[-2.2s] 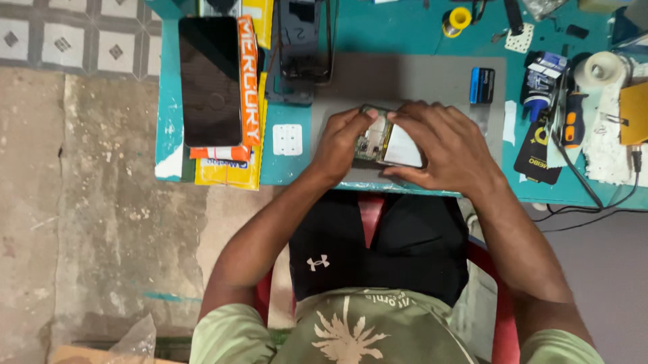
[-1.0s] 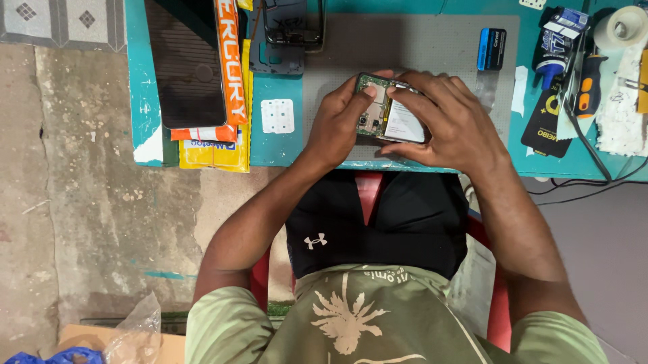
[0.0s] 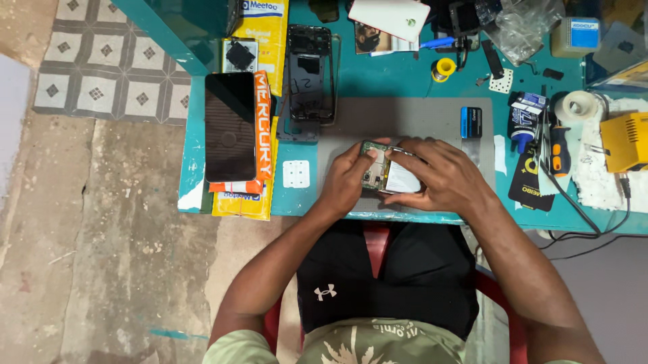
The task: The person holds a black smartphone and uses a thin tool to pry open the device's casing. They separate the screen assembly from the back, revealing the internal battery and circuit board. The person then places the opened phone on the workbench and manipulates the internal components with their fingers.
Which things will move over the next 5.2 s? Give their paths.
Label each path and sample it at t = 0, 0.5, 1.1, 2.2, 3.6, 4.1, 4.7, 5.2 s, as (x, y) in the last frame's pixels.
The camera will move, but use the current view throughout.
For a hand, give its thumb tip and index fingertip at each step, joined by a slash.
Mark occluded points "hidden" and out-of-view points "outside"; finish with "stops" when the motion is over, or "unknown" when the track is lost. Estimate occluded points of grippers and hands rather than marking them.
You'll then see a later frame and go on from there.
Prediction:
black smartphone with exposed battery and circuit board: (402, 173) (401, 174) (402, 175) (400, 175) (419, 173) (403, 173) (391, 171) (393, 174)
left hand: (372, 151)/(387, 143) (369, 154)/(387, 146) (371, 154)/(387, 149) (368, 154)/(381, 153) (416, 188)/(426, 166) (397, 178)/(402, 164) (404, 152)/(411, 147) (407, 156)/(413, 154)
right hand: (387, 205)/(392, 154) (387, 207)/(389, 157) (384, 205)/(392, 159) (384, 211)/(392, 161) (429, 202)/(408, 155) (425, 208)/(408, 161) (414, 190)/(405, 175) (412, 193)/(408, 181)

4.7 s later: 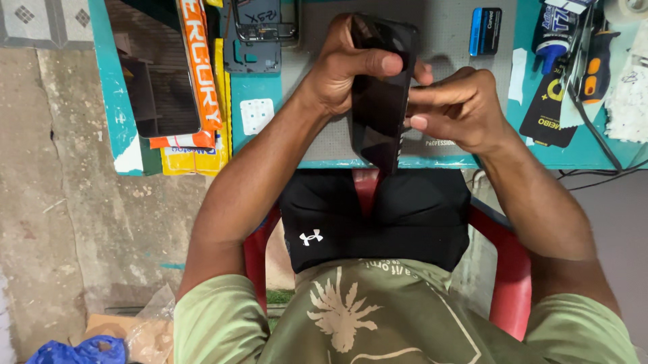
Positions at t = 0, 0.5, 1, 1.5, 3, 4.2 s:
left hand: (396, 68)/(408, 58) (400, 74)/(411, 68) (399, 75)/(404, 73) stops
right hand: (414, 118)/(403, 97) (411, 121)/(406, 106) (409, 122)/(406, 107) (408, 123)/(404, 106) (407, 124)/(404, 109) (407, 125)/(404, 113)

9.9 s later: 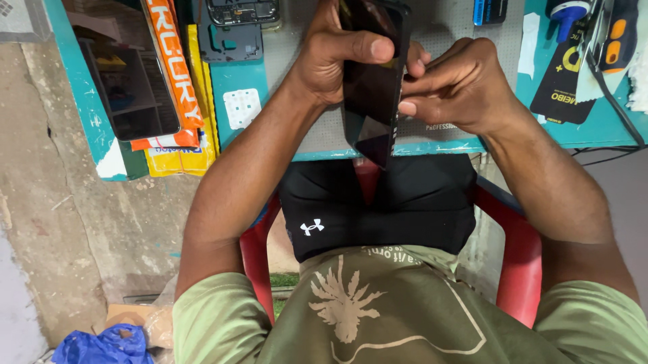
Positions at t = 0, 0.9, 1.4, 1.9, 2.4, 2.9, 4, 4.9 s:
right hand: (406, 103)/(402, 90) (406, 105)/(402, 91) (405, 103)/(401, 87) (409, 97)/(404, 77) (409, 100)/(404, 80) (407, 102)/(404, 83) stops

